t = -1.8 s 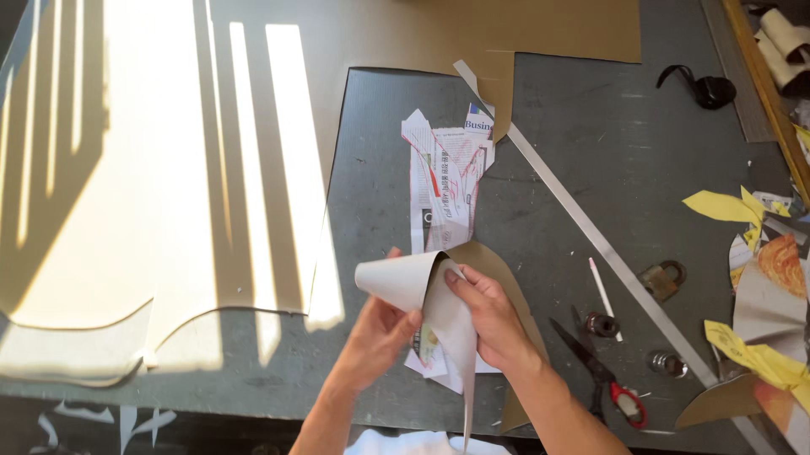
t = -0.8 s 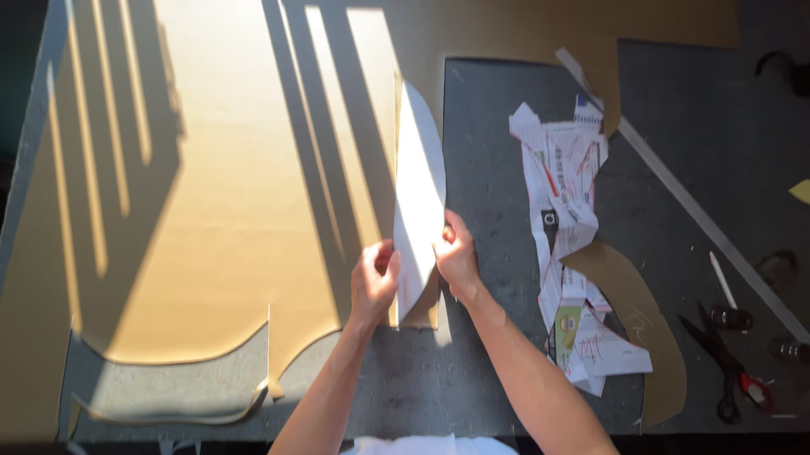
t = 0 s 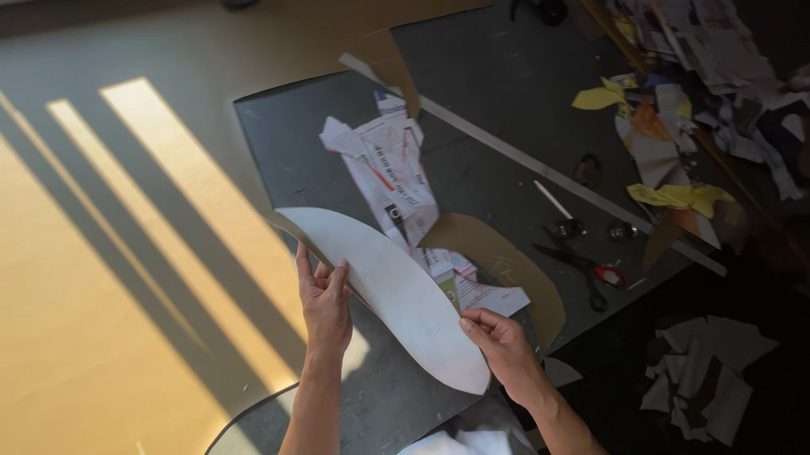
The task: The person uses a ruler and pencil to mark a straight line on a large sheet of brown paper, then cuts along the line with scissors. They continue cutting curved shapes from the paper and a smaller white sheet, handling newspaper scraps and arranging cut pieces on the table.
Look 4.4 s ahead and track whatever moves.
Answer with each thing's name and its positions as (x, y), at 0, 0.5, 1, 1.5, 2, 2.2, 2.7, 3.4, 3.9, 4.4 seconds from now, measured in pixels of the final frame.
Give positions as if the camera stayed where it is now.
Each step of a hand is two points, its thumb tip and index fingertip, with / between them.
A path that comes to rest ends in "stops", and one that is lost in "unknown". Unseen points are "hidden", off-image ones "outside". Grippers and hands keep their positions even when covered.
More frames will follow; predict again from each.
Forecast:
white and brown leaf-shaped cut pieces: (390, 291) (536, 216) (505, 209) stops
long steel ruler: (532, 167) (532, 167) (532, 167) (542, 178) (553, 180) (554, 175) (559, 187) (572, 173) (606, 149) (635, 124)
brass padlock: (589, 169) (589, 169) (589, 169) (589, 169) (589, 169) (589, 169) (589, 169) (589, 169) (618, 153) (618, 120)
left hand: (344, 264)/(309, 236) (496, 188)/(459, 157) (492, 212)/(467, 193) (419, 365)/(394, 371) (410, 364)/(390, 370) (413, 362)/(389, 366) (415, 363)/(396, 368) stops
right hand: (466, 326)/(452, 324) (605, 217)/(593, 213) (594, 184)/(593, 168) (595, 205)/(604, 194) (603, 204)/(614, 195) (605, 203)/(614, 190) (593, 208)/(604, 200) (614, 210)/(629, 205) (606, 176)/(618, 173) (591, 158)/(590, 143)

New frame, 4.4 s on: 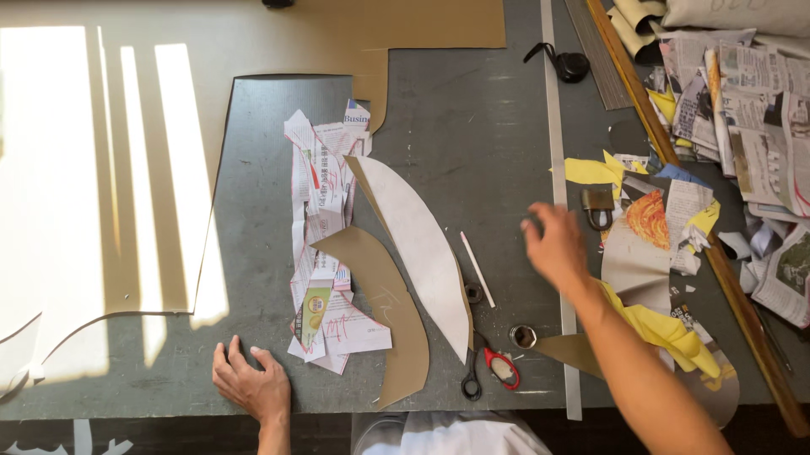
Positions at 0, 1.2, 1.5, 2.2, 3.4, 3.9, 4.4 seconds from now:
dark cylindrical metal weight: (472, 293) (589, 231) stops
newspaper pattern with blue patch: hidden hidden hidden (736, 198) (743, 199) outside (642, 206)
right hand: (524, 229)/(531, 213) (583, 240)/(608, 219) (633, 271)/(682, 253) (694, 239)/(699, 237) (777, 206)/(771, 203) outside (637, 224)/(632, 208)

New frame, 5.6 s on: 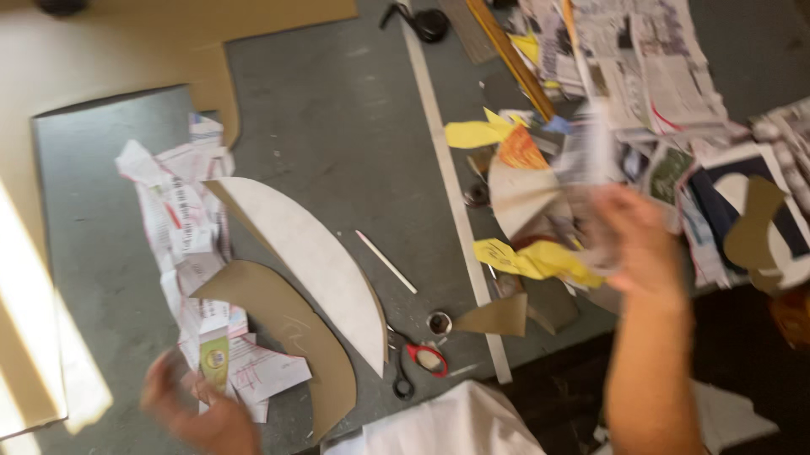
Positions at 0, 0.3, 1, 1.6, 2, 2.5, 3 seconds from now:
newspaper pattern with blue patch: (590, 183) (419, 224) (394, 167) (351, 107) stops
leaf-shaped newspaper pattern with orange picture: (523, 192) (523, 192) (593, 67) (385, 187) stops
left hand: (211, 381)/(183, 363) (428, 254)/(407, 226) (369, 142)/(369, 146) (339, 199)/(334, 184) (353, 220)/(350, 197) (392, 247)/(396, 226) (377, 256)/(382, 238)
right hand: (593, 196)/(586, 195) (457, 216)/(456, 208) (564, 124)/(568, 109) (484, 192)/(495, 166) (551, 218)/(559, 203) (517, 196)/(528, 171) (470, 178)/(484, 155)

